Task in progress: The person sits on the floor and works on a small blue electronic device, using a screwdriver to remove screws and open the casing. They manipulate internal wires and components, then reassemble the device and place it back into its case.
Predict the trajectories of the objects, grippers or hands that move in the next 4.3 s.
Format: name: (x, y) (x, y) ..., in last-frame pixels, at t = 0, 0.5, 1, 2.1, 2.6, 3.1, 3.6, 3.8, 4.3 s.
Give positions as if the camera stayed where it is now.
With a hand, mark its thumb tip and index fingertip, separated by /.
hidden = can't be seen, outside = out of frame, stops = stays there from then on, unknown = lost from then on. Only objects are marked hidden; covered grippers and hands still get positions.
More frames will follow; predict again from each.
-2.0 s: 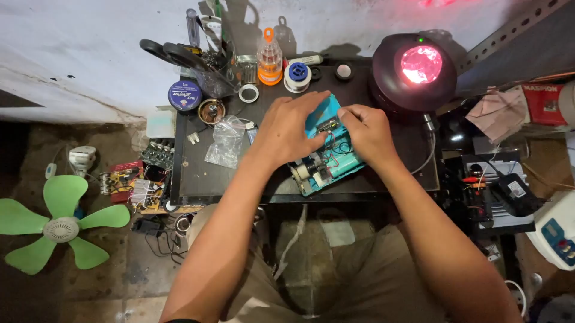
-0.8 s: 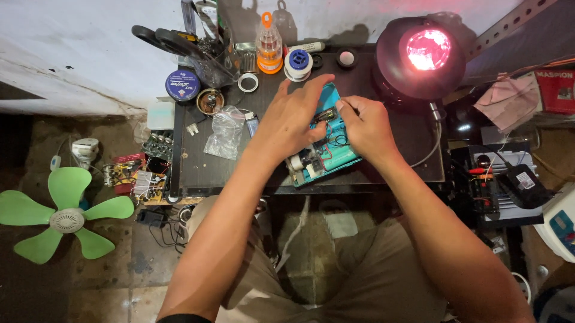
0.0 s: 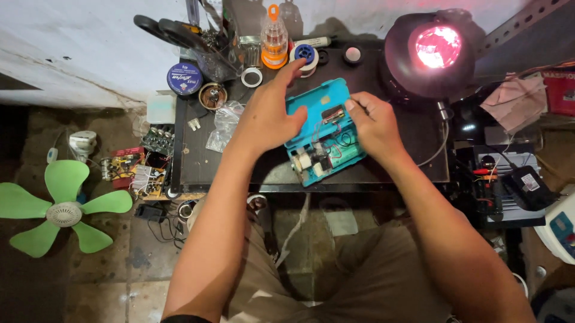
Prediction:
left hand: (301, 111)/(303, 59) (310, 100)/(304, 79) (306, 92)/(305, 88) (302, 90)/(300, 87) stops
right hand: (349, 103)/(344, 107) (356, 103)/(350, 102) (330, 123)/(352, 87) (330, 122)/(355, 87) (330, 120)/(355, 87) (329, 119)/(353, 87) (328, 121)/(352, 88) stops

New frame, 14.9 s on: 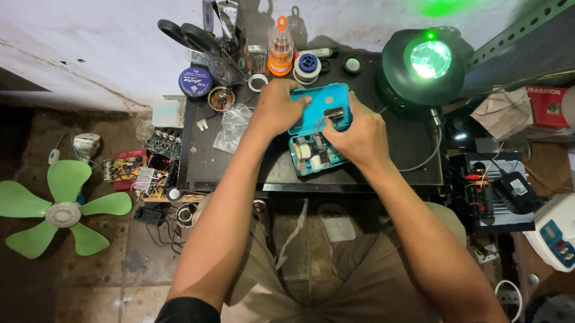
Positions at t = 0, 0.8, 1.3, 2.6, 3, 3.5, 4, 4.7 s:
right hand: (323, 120)/(346, 96) (323, 120)/(346, 96) (322, 120)/(345, 95) (321, 120)/(345, 96) (322, 121)/(344, 93) (322, 124)/(346, 94) (374, 109)/(373, 98) (341, 132)/(344, 125)

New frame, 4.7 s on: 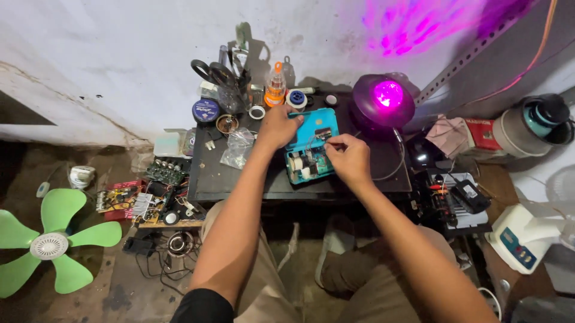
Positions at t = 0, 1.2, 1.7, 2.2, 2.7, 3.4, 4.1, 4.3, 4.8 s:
left hand: (301, 117)/(299, 116) (332, 139)/(309, 122) (328, 134)/(311, 126) (327, 133)/(311, 124) (326, 136)/(310, 129) (325, 134)/(309, 128) (325, 133)/(307, 119) stops

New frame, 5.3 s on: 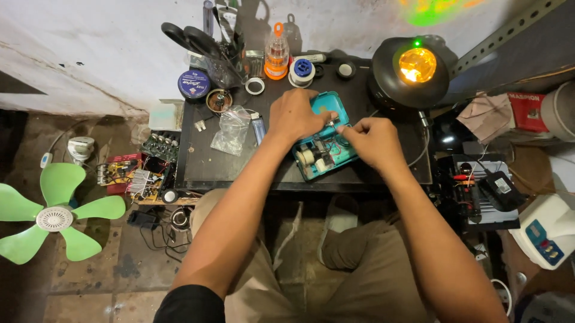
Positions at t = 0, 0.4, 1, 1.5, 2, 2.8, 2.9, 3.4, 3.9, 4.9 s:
blue hinged electronic device: (323, 135) (329, 132) (320, 144) (316, 146) (313, 150) (316, 144) stops
metal tweezers: hidden hidden hidden hidden (218, 27) outside outside (346, 88) (367, 103) (379, 121)
left hand: (331, 113)/(316, 96) (327, 107)/(327, 87) (324, 120)/(320, 108) (325, 117)/(318, 105) (323, 115)/(323, 106) (317, 104)/(320, 90) (313, 95)/(322, 80) (348, 83)/(355, 81) (366, 105)/(375, 94) (316, 107)/(311, 99)
right hand: (346, 133)/(350, 140) (360, 122)/(361, 119) (358, 123)/(357, 119) (246, 58)/(238, 49) (228, 56)/(226, 51) outside outside (372, 117)/(377, 109) (372, 132)/(366, 120) (379, 130)/(369, 125)

